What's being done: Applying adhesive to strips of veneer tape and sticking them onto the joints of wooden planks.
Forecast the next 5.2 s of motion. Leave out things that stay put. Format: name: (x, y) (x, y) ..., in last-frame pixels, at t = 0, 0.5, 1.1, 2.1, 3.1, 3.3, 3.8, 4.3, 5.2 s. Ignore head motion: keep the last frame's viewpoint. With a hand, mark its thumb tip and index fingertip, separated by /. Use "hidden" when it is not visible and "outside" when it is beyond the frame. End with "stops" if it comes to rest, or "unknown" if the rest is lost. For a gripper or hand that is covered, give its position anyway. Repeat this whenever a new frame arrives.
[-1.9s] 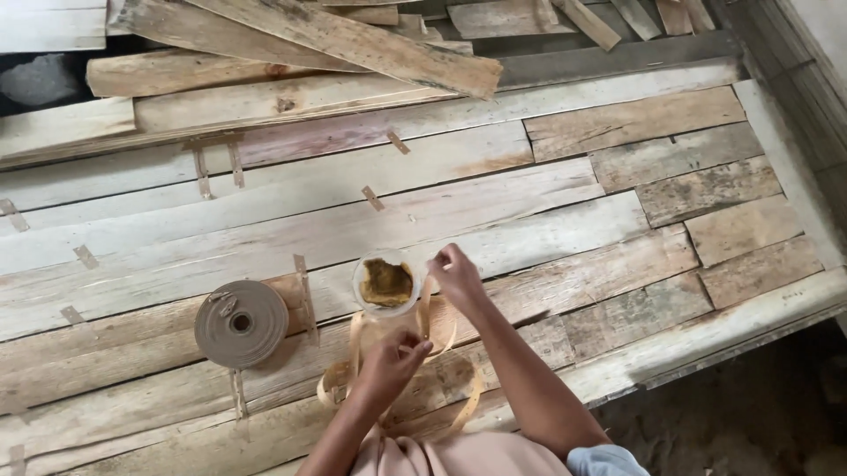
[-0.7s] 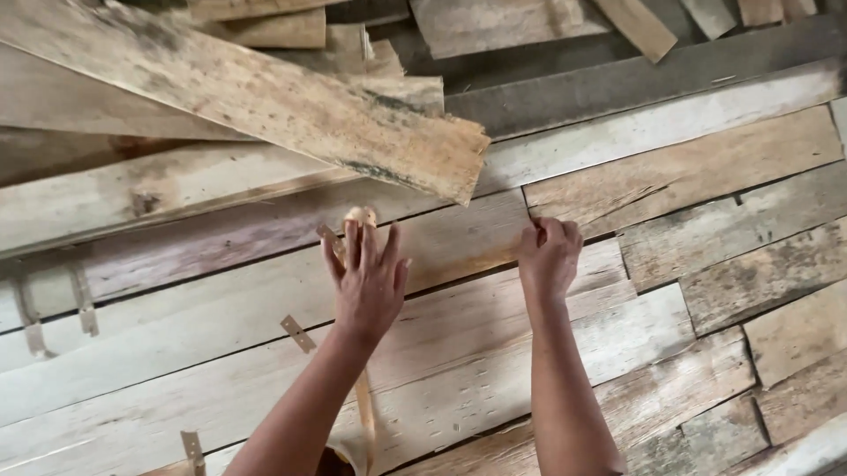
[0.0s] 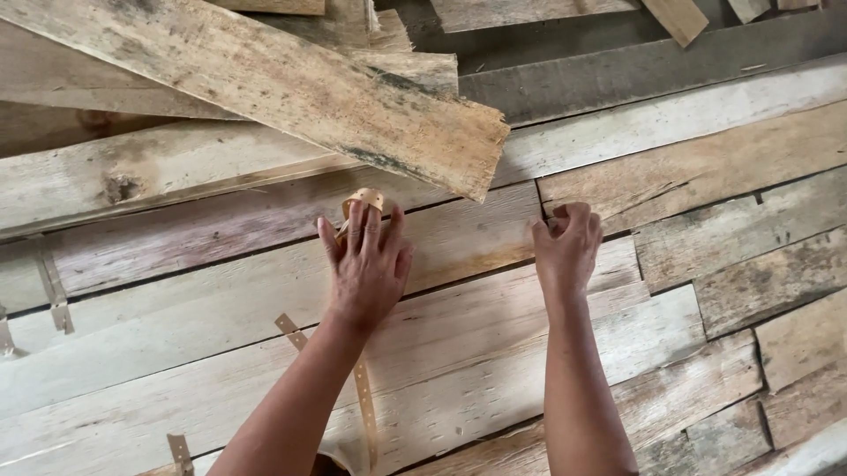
long perforated tan veneer tape strip: (363, 383) (363, 382) outside outside outside outside outside outside outside
left hand: (410, 243)/(400, 209) (410, 244)/(404, 208) outside/(442, 442) outside outside outside outside outside outside
right hand: (534, 222)/(554, 216) (494, 208)/(504, 186) outside/(448, 414) outside outside outside outside outside outside

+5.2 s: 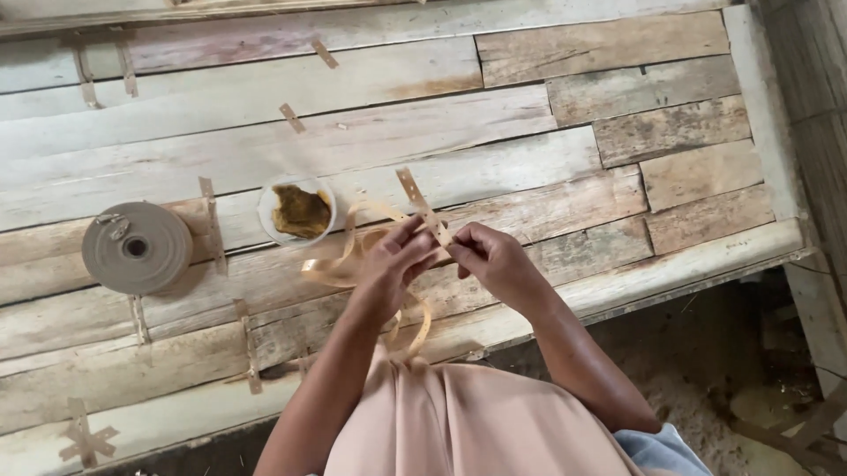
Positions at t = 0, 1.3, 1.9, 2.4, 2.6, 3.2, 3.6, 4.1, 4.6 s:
long perforated tan veneer tape strip: (410, 245) (413, 208) (355, 196) (402, 248) (567, 252) (531, 228) (517, 243) (519, 229) (487, 215)
left hand: (427, 241)/(424, 216) (260, 222)/(254, 218) (128, 183)/(112, 184) (495, 231)/(475, 165) (588, 223)/(553, 158) (460, 187)/(455, 153) (464, 200)/(462, 147) (453, 174)/(450, 140) (450, 165)/(443, 144)
right hand: (455, 253)/(452, 255) (320, 262)/(301, 216) (310, 261)/(297, 207) (496, 224)/(492, 225) (604, 219)/(593, 211) (565, 122)/(564, 126) (529, 176)/(542, 166) (534, 152)/(542, 153) (468, 121)/(469, 130)

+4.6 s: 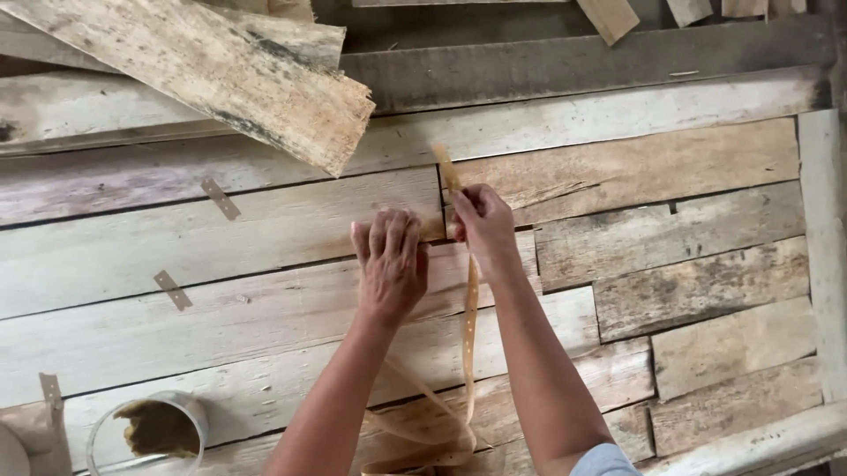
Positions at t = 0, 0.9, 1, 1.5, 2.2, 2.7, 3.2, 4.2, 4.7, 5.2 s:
long perforated tan veneer tape strip: (470, 331) (455, 320) (450, 316) (431, 327) (434, 328) (475, 368) (479, 364) (474, 385) stops
left hand: (428, 246)/(420, 217) (411, 222)/(416, 199) (415, 205)/(416, 184) (421, 201)/(450, 155) (431, 188)/(451, 159) (447, 194)/(454, 156) (455, 191)/(452, 159) (458, 223)/(452, 160) (459, 229)/(459, 196) (471, 266)/(459, 191)
right hand: (456, 192)/(458, 200) (453, 167)/(453, 174) (465, 173)/(463, 183) (448, 190)/(449, 200) (448, 215)/(449, 216) (449, 322)/(465, 286) (449, 303)/(463, 294) (460, 304)/(466, 318) (458, 302)/(464, 311) (457, 296)/(463, 306)

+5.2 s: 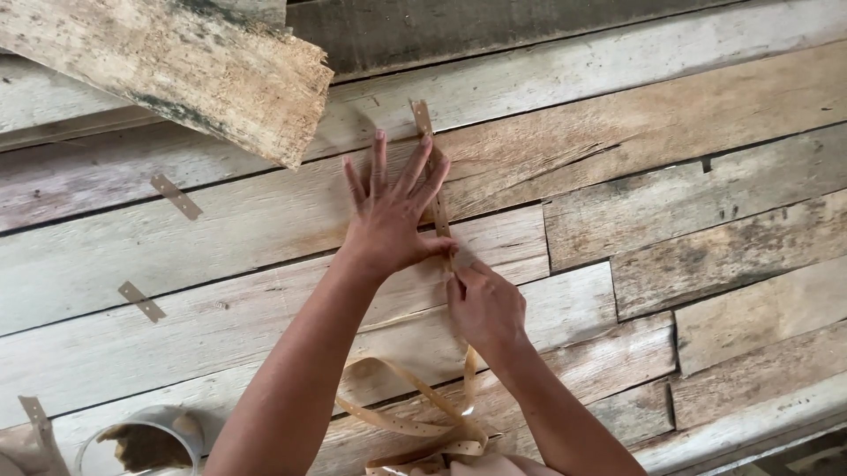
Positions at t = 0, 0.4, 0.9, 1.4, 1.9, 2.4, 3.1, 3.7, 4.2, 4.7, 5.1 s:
long perforated tan veneer tape strip: (468, 377) (426, 393) (444, 295) (441, 279) (447, 264) (457, 289) (459, 295) (408, 359) outside (295, 463) (250, 346)
clear plastic cup with brown sponge: (139, 448) (139, 448) (139, 448) (139, 448) (139, 448) (139, 448) (139, 448) (139, 448) (139, 448) (139, 448) (113, 397)
left hand: (460, 245)/(444, 163) (458, 247)/(443, 156) (452, 239)/(419, 139) (451, 240)/(425, 138) (446, 231)/(429, 133) (448, 239)/(429, 136) (457, 254)/(438, 142) (489, 236)/(486, 236) outside outside (18, 414)/(20, 404)
right hand: (448, 278)/(455, 287) (412, 306)/(416, 318) (431, 161)/(502, 117) (417, 118)/(482, 101) (417, 100)/(490, 71) (432, 197)/(484, 156) (440, 245)/(490, 198) (459, 279)/(461, 260) outside (288, 427)/(289, 408) (160, 423)/(113, 384)

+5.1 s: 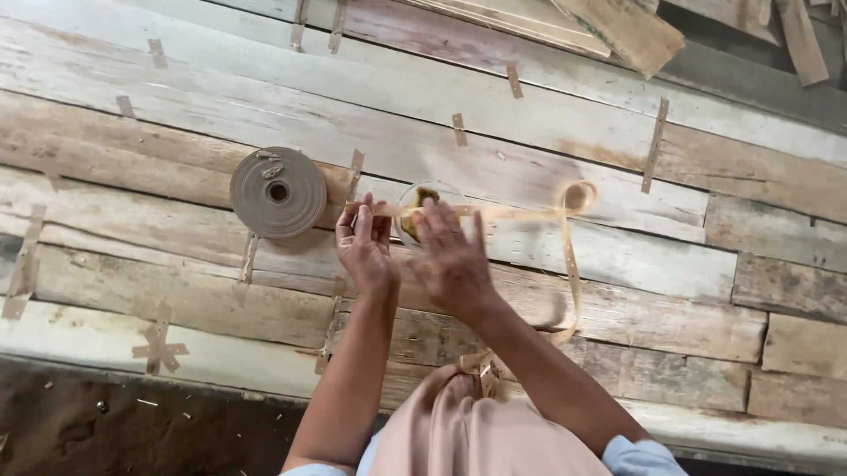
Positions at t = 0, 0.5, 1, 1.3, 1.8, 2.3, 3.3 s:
long perforated tan veneer tape strip: (529, 214) (482, 214) (627, 269) (698, 279) outside (655, 274) (645, 270)
clear plastic cup with brown sponge: (429, 216) (424, 212) (579, 222) (613, 255) (602, 276) (590, 299) (590, 299)
left hand: (360, 206)/(351, 204) (253, 162)/(250, 164) (526, 222)/(532, 212) (702, 259)/(708, 240) outside (664, 212)/(661, 203) (616, 227)/(639, 198)
right hand: (417, 255)/(419, 212) (401, 246)/(414, 211) (534, 239)/(563, 214) (586, 270)/(622, 240) outside (649, 277)/(637, 282) (662, 245)/(667, 239)

